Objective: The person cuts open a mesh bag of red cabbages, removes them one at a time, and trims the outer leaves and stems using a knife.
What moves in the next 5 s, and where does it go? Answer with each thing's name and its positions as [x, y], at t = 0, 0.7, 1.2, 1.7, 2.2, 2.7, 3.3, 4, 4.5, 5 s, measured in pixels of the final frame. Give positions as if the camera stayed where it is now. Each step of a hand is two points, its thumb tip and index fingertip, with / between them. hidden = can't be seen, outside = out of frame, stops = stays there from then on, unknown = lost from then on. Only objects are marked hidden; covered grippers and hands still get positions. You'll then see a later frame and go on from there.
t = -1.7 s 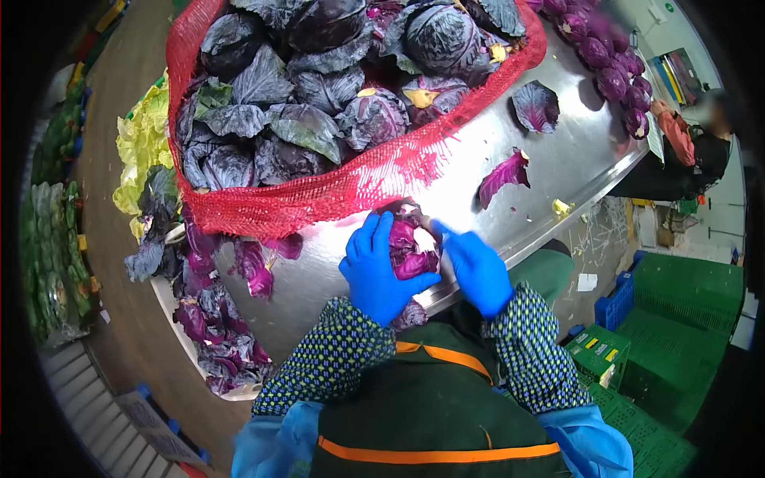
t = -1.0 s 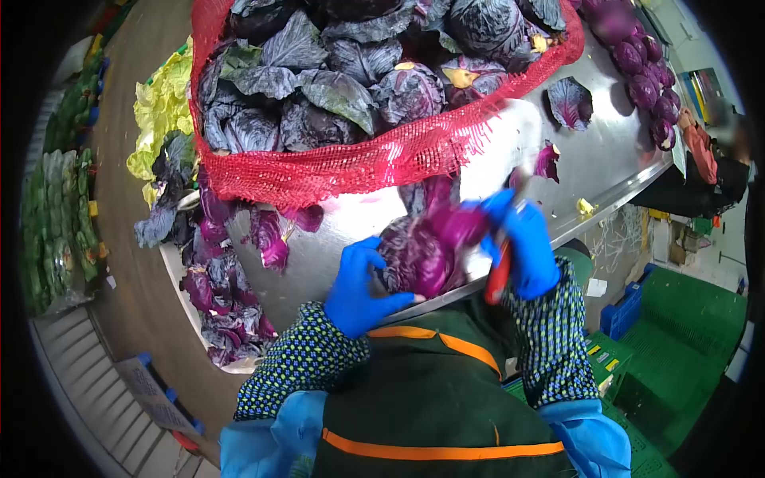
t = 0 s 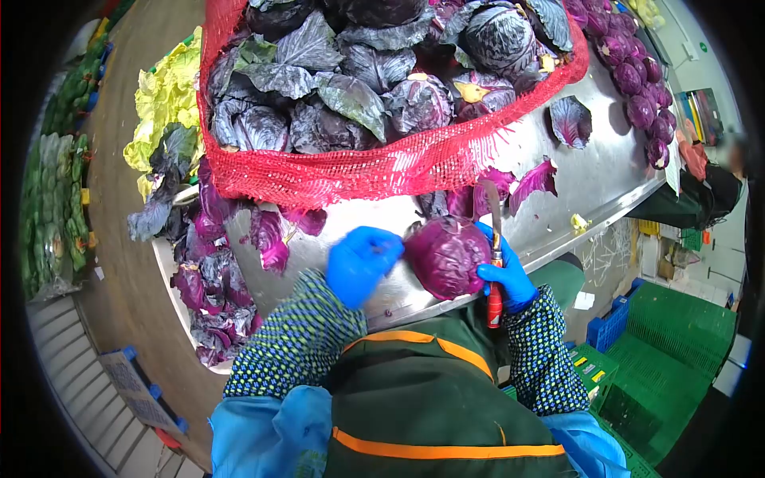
red-handled knife: [496, 253] [479, 251] [461, 263] [439, 258] [442, 258] [429, 255] [453, 249] [397, 263] [440, 266] [535, 253]
red cabbage: [449, 256] [414, 252] [400, 268] [361, 270] [365, 276] [338, 291] [364, 291] [303, 327] [327, 320] [709, 244]
left hand: [395, 249]/[391, 237] [415, 288]/[375, 230] [410, 300]/[387, 235] [389, 297]/[366, 235] [351, 253]/[350, 218] [367, 299]/[365, 243] [355, 267]/[350, 236] [361, 307]/[364, 258] [364, 296]/[320, 249] [432, 287]/[442, 218]
right hand: [475, 269]/[479, 227] [463, 251]/[459, 230] [428, 282]/[437, 246] [407, 269]/[422, 240] [412, 267]/[421, 239] [408, 275]/[416, 242] [433, 264]/[431, 252] [383, 297]/[387, 247] [412, 294]/[413, 260] [553, 251]/[524, 214]

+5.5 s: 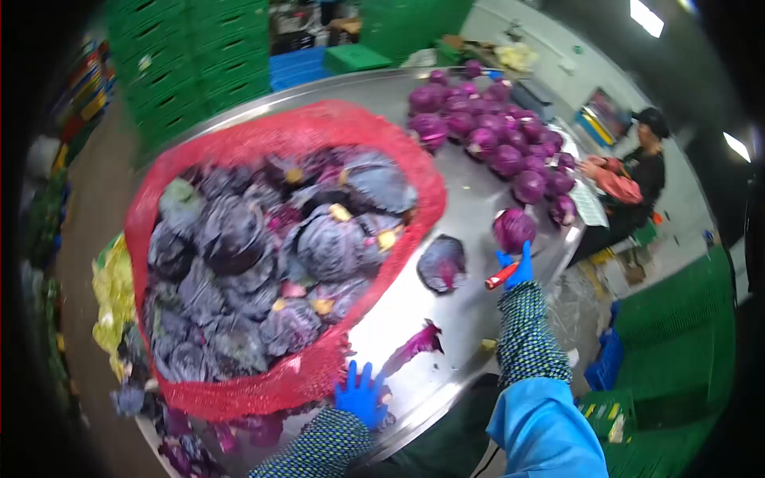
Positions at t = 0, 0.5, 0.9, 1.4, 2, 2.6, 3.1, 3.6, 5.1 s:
red-handled knife: [507, 272] [389, 411] [303, 414] [194, 396] [161, 410] [321, 383] [274, 441] [300, 433] [320, 422]
red cabbage: [514, 229] [365, 297] [365, 297] hidden hidden hidden hidden hidden hidden
red cabbage: [189, 362] [189, 362] [189, 362] [189, 362] [189, 362] [189, 362] [243, 427] [260, 458] [297, 428]
red mesh bag: [277, 253] [277, 253] [277, 253] [267, 247] [260, 247] [257, 268] stops
round dark cabbage leaf: [442, 264] [344, 413] hidden hidden hidden hidden hidden hidden hidden
green cabbage leaf: [161, 315] [161, 315] [161, 315] [161, 315] [161, 315] [172, 309] [186, 424] [167, 408] [167, 408]
left hand: [385, 407]/[382, 376] [177, 449]/[155, 429] [215, 400]/[200, 376] [173, 383]/[139, 366] [188, 399]/[185, 396] [161, 343]/[151, 332] [188, 466]/[168, 452] outside/[227, 447] [312, 450]/[261, 420]
right hand: [523, 242]/[511, 242] [370, 401]/[370, 380] [245, 348]/[238, 334] [188, 413]/[194, 399] [147, 388]/[147, 389] [310, 386]/[310, 380] [255, 446]/[248, 415] [292, 446]/[290, 430] [331, 445]/[322, 423]

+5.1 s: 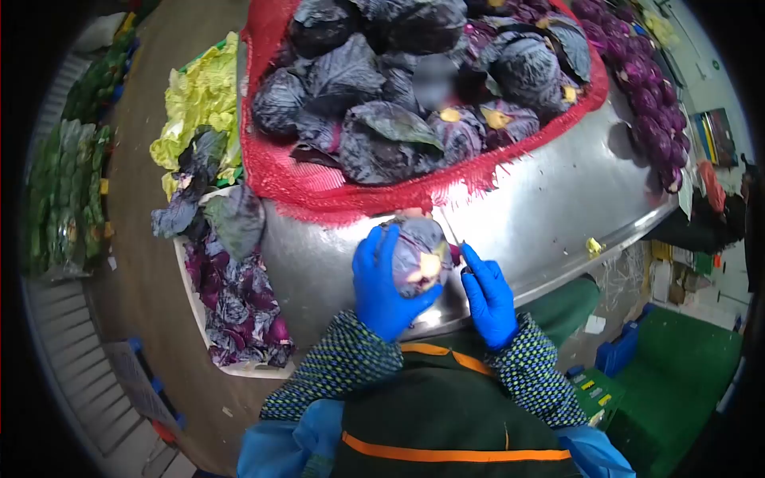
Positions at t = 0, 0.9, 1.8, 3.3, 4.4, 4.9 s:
red-handled knife: [459, 249] [452, 272] [422, 248] [446, 255] [423, 237] [460, 237]
red cabbage: [414, 256] [417, 277] [402, 254] [421, 261] [408, 272] [410, 283]
left hand: [431, 286]/[389, 229] [427, 315]/[389, 248] [424, 289]/[379, 223] [447, 289]/[400, 227] [427, 303]/[379, 241] [429, 314]/[391, 257]
right hand: [460, 282]/[461, 251] [466, 304]/[462, 275] [453, 282]/[443, 252] [466, 297]/[461, 269] [436, 274]/[435, 239] [448, 249]/[450, 242]

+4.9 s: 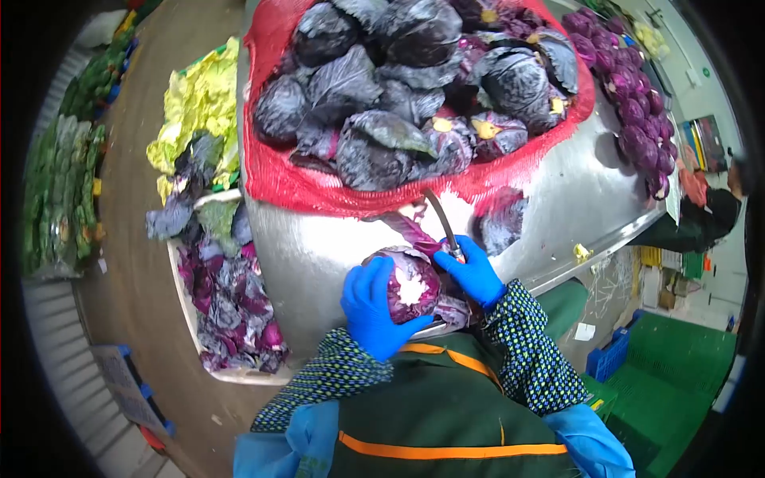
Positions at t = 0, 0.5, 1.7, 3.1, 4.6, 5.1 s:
red-handled knife: [452, 241] [448, 305] [427, 258] [423, 233] [423, 216] [433, 296]
red cabbage: [404, 284] [387, 301] [384, 289] [351, 287] [389, 295] [412, 296]
left hand: [423, 315]/[387, 258] [351, 255]/[347, 257] [371, 305]/[361, 265] [370, 328]/[341, 261] [386, 343]/[375, 254] [429, 327]/[389, 265]
right hand: [441, 252]/[442, 246] [419, 292]/[418, 280] [411, 274]/[410, 242] [408, 240]/[411, 232] [429, 243]/[415, 226] [457, 331]/[451, 306]

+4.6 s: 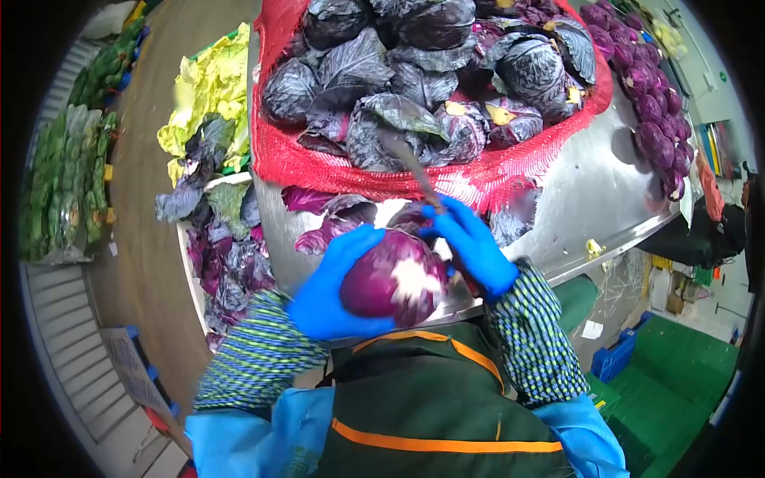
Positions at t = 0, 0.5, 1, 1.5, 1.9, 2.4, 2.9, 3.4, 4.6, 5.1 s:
red-handled knife: [433, 201] [440, 284] [457, 256] [452, 258] [468, 289] [418, 210] [435, 234] [413, 248] [406, 251] [431, 245]
red cabbage: [393, 281] [418, 283] [435, 274] [412, 289] [409, 281] [404, 272] [390, 283] [381, 290] [364, 275] [366, 282]
left hand: [389, 331]/[380, 238] [435, 316]/[396, 250] [450, 309]/[415, 243] [425, 324]/[384, 258] [414, 317]/[394, 242] [405, 310]/[396, 231] [393, 324]/[383, 260] [401, 319]/[373, 257] [378, 289]/[333, 246] [384, 308]/[337, 255]
right hand: [437, 229]/[424, 211] [463, 322]/[458, 295] [468, 287]/[468, 263] [442, 269]/[452, 250] [487, 288]/[482, 258] [408, 227]/[421, 221] [415, 242]/[424, 246] [404, 253]/[419, 253] [389, 274]/[395, 248] [417, 261]/[417, 245]

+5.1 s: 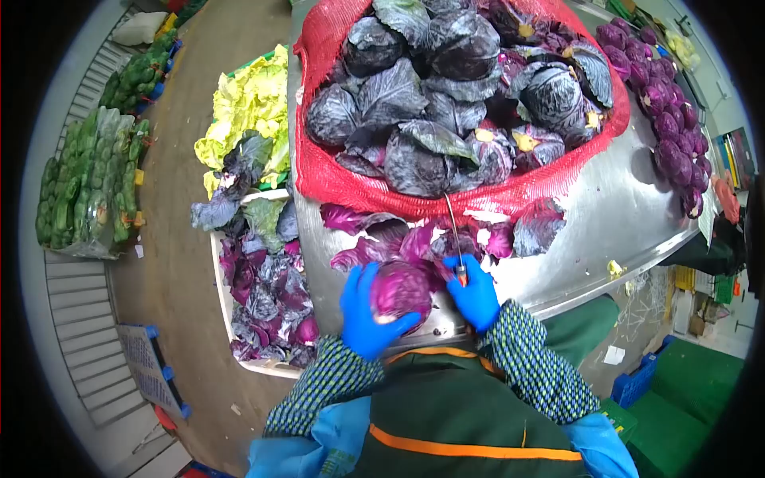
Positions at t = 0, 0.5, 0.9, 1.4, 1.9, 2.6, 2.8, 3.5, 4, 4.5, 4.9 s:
red-handled knife: [460, 263] [528, 235] [500, 273] [520, 238] [454, 263] [554, 258] [566, 292] [445, 145] [473, 259] [475, 303] [433, 275]
red cabbage: [399, 295] [388, 310] [400, 246] [386, 235] [399, 251] [414, 262] [583, 228] hidden hidden hidden hidden
red cabbage: [423, 159] [423, 159] [423, 159] [423, 159] [423, 159] [423, 159] [423, 159] [419, 161] [432, 242] [390, 266] [398, 252]
left hand: [414, 320]/[373, 269] [383, 347]/[361, 262] [352, 247]/[395, 228] [340, 251]/[351, 221] [347, 278]/[362, 232] [363, 256]/[409, 233] [559, 292]/[559, 231] [286, 222]/[280, 204] [429, 282]/[402, 228] [404, 292]/[374, 229] [412, 276]/[378, 220]
right hand: [447, 277]/[448, 263] [509, 247]/[514, 210] [451, 317]/[459, 278] [496, 259]/[497, 242] [452, 280]/[453, 226] [542, 255]/[532, 236] [604, 255]/[583, 230] [434, 157]/[433, 129] [464, 265]/[473, 236] [469, 310]/[470, 272] [432, 283]/[442, 273]

